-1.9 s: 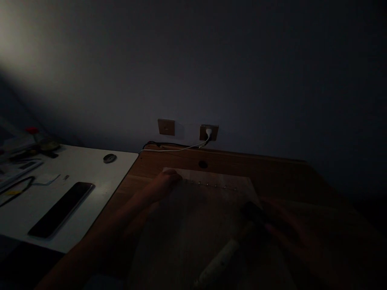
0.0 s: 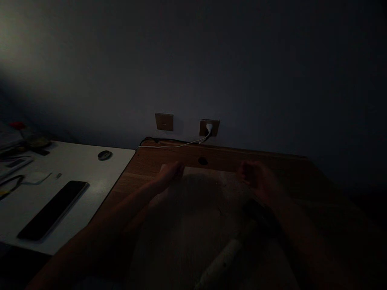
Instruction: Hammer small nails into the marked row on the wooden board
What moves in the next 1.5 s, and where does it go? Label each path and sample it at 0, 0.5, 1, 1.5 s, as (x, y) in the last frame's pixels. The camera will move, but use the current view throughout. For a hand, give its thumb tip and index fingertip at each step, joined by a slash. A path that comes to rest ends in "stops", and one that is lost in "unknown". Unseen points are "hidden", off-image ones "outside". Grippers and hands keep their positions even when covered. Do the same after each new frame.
right hand: (243, 161)/(240, 170) (217, 183)/(215, 182) (233, 167)/(233, 177) (211, 185)/(208, 183)

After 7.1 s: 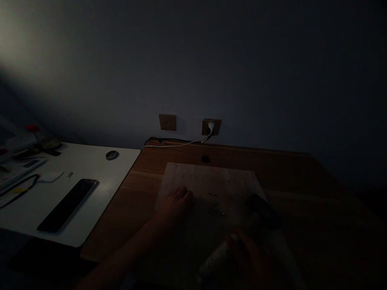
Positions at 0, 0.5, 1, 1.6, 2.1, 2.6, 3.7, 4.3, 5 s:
hammer with dark head and pale grip: (241, 234) (262, 230) (283, 226) (279, 227) (274, 208) (268, 206) (273, 219) (271, 219) (270, 213)
left hand: (188, 202)/(191, 201) (199, 199)/(206, 195) (237, 181)/(240, 180) (238, 182)/(242, 183) (236, 183)/(242, 172) (239, 184)/(243, 171) (213, 194)/(213, 191) (225, 180)/(230, 178) (227, 181)/(233, 181)

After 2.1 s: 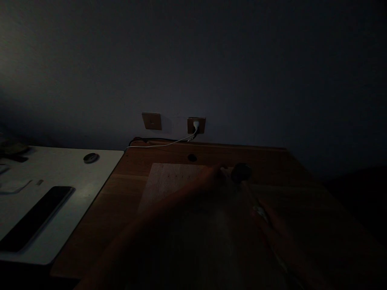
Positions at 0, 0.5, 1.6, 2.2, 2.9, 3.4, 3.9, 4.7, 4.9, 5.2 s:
hammer with dark head and pale grip: (254, 201) (248, 201) (253, 212) (252, 212) (250, 207) (234, 199) (243, 206) (243, 216) stops
left hand: (221, 180)/(226, 169) (224, 181)/(227, 168) (198, 193)/(198, 190) (210, 178)/(214, 175) (212, 179)/(217, 179) (213, 180)/(217, 168) (206, 189)/(206, 181) (202, 195)/(207, 193) (201, 178)/(207, 177) (203, 177)/(206, 178)
right hand: (252, 206)/(251, 199) (246, 205)/(244, 198) (254, 219)/(252, 214) (252, 218)/(252, 213) (248, 215)/(246, 207) (231, 203)/(232, 196) (240, 215)/(242, 207) unknown

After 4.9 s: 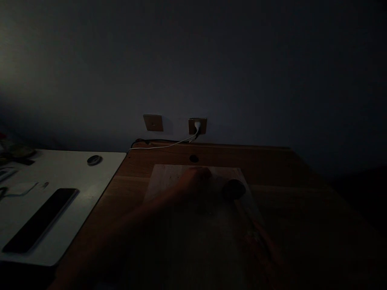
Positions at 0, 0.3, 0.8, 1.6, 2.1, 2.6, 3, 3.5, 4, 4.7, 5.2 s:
hammer with dark head and pale grip: (247, 221) (247, 221) (247, 219) (229, 199) (236, 207) (242, 221) (242, 221) (242, 220) (233, 211) (220, 198) (235, 213)
left hand: (203, 179)/(209, 178) (205, 178)/(208, 179) (207, 180)/(209, 181) (208, 182)/(210, 171) (204, 185)/(207, 177) (206, 212)/(206, 213) (196, 179)/(202, 177) (196, 179)/(202, 177) (196, 179)/(201, 176) (199, 180)/(203, 168) (199, 202)/(206, 196)
right hand: (249, 232)/(247, 219) (249, 231)/(247, 220) (245, 228)/(246, 216) (226, 204)/(226, 195) (234, 213)/(235, 203) (244, 230)/(242, 220) stops

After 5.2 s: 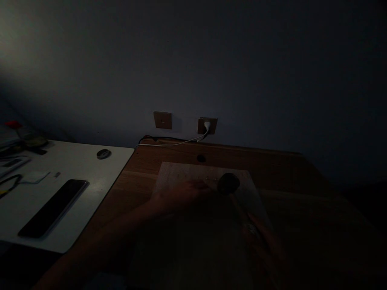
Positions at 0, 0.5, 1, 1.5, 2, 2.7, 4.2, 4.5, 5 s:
hammer with dark head and pale grip: (243, 216) (246, 224) (248, 223) (247, 223) (243, 223) (217, 196) (241, 222) stops
left hand: (207, 202)/(214, 196) (206, 207)/(209, 209) (195, 178)/(203, 179) (196, 178)/(203, 178) (195, 178)/(201, 178) (195, 179)/(201, 169) (207, 215)/(210, 213) (189, 177)/(195, 177) (188, 177)/(194, 177)
right hand: (243, 223)/(242, 213) (249, 232)/(246, 222) (250, 235)/(248, 224) (251, 233)/(248, 223) (244, 232)/(244, 220) (214, 202)/(215, 195) (242, 230)/(240, 221) (244, 230)/(242, 219) (241, 229)/(241, 218)

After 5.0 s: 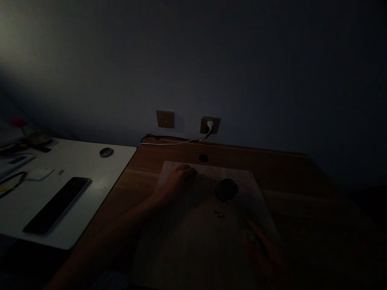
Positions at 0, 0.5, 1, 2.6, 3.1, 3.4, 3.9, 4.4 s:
hammer with dark head and pale grip: (242, 222) (220, 194) (213, 193) (246, 223) (248, 223) (248, 223) (233, 208) (207, 191)
small metal nail: hidden hidden hidden (193, 177) (186, 174) stops
left hand: (191, 176)/(196, 176) (191, 177)/(196, 175) (191, 178)/(196, 168) (193, 182)/(196, 183) (185, 175)/(187, 174) (184, 176)/(187, 175) (187, 175)/(189, 177) (184, 176)/(189, 167)
right hand: (244, 229)/(244, 218) (217, 202)/(217, 192) (212, 200)/(212, 192) (251, 234)/(248, 222) (250, 233)/(247, 221) (251, 232)/(248, 221) (232, 216)/(230, 206) (205, 197)/(205, 189)

